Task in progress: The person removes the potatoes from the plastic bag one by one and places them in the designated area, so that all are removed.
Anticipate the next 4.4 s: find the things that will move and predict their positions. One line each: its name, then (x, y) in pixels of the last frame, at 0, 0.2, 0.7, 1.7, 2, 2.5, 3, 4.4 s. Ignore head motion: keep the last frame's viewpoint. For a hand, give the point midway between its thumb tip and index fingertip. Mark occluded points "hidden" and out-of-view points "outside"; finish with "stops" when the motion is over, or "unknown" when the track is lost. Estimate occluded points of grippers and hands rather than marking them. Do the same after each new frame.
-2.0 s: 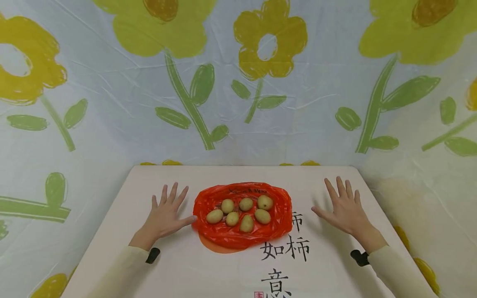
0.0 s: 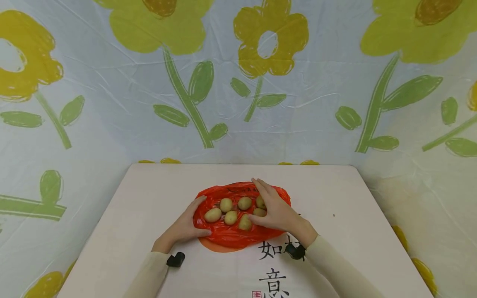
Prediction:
small oblong yellow potato: (212, 215) (212, 215) (212, 215) (212, 214) (212, 214) (212, 215) (212, 214) (234, 192)
right hand: (251, 198) (243, 200) (225, 201) (209, 212) (209, 214) (210, 216) (210, 217) (233, 193)

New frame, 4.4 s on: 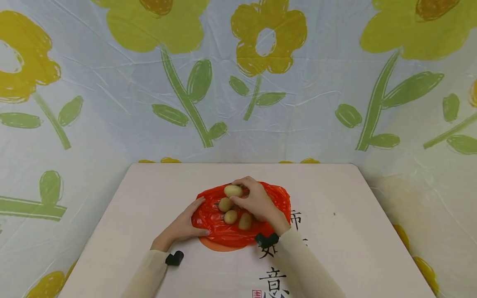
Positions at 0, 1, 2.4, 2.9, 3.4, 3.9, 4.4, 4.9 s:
small oblong yellow potato: (233, 191) (289, 180) (307, 196) (306, 194) stops
right hand: (232, 193) (290, 181) (308, 195) (309, 193) (314, 189) (308, 181) (280, 182) (252, 191)

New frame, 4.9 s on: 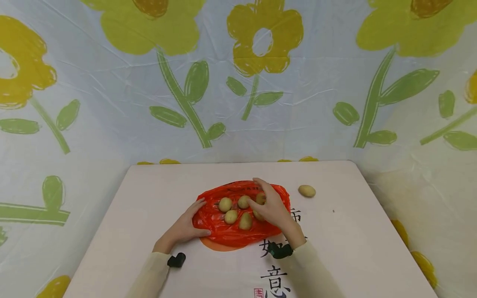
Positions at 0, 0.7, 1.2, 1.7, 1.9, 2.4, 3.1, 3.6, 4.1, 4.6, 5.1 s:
small round yellow potato: (225, 204) (225, 204) (225, 204) (225, 203) (223, 203) (222, 204) (228, 200) (244, 194) (255, 191) (272, 187) (289, 188)
right hand: (251, 191) (234, 200) (223, 200) (220, 202) (219, 204) (218, 205) (225, 199) (241, 194) (253, 190) (271, 187) (289, 187)

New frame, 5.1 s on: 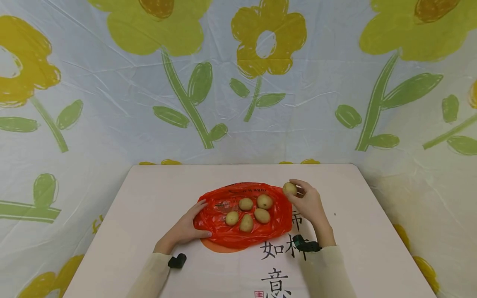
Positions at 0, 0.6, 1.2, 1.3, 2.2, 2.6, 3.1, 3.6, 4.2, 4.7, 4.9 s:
small round yellow potato: (290, 190) (300, 196) (303, 205) stops
right hand: (290, 188) (300, 194) (304, 201) (305, 203) (307, 203) (307, 200) (305, 187) (283, 184) (259, 190) (249, 197) (246, 199)

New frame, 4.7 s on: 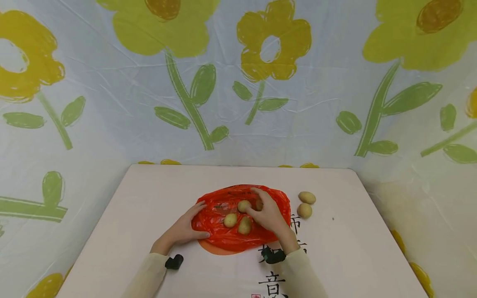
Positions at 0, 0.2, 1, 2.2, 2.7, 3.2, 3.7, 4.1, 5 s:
small oval yellow potato: (244, 206) (244, 206) (240, 206) (237, 206) (237, 205) (238, 204) (243, 201) (250, 195) (277, 189)
right hand: (249, 199) (245, 201) (238, 203) (234, 207) (235, 206) (236, 204) (241, 201) (249, 195) (278, 189)

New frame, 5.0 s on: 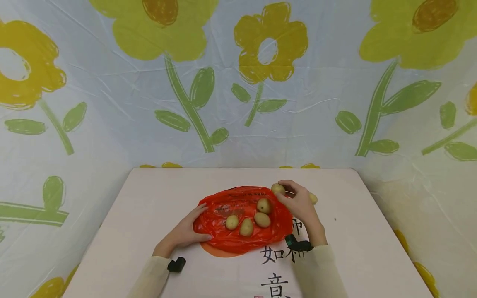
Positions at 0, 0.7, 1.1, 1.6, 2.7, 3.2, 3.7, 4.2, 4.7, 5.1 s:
small oval yellow potato: (278, 190) (299, 192) (306, 195) (316, 198) (319, 207) stops
right hand: (278, 190) (301, 191) (307, 193) (317, 196) (321, 206) stops

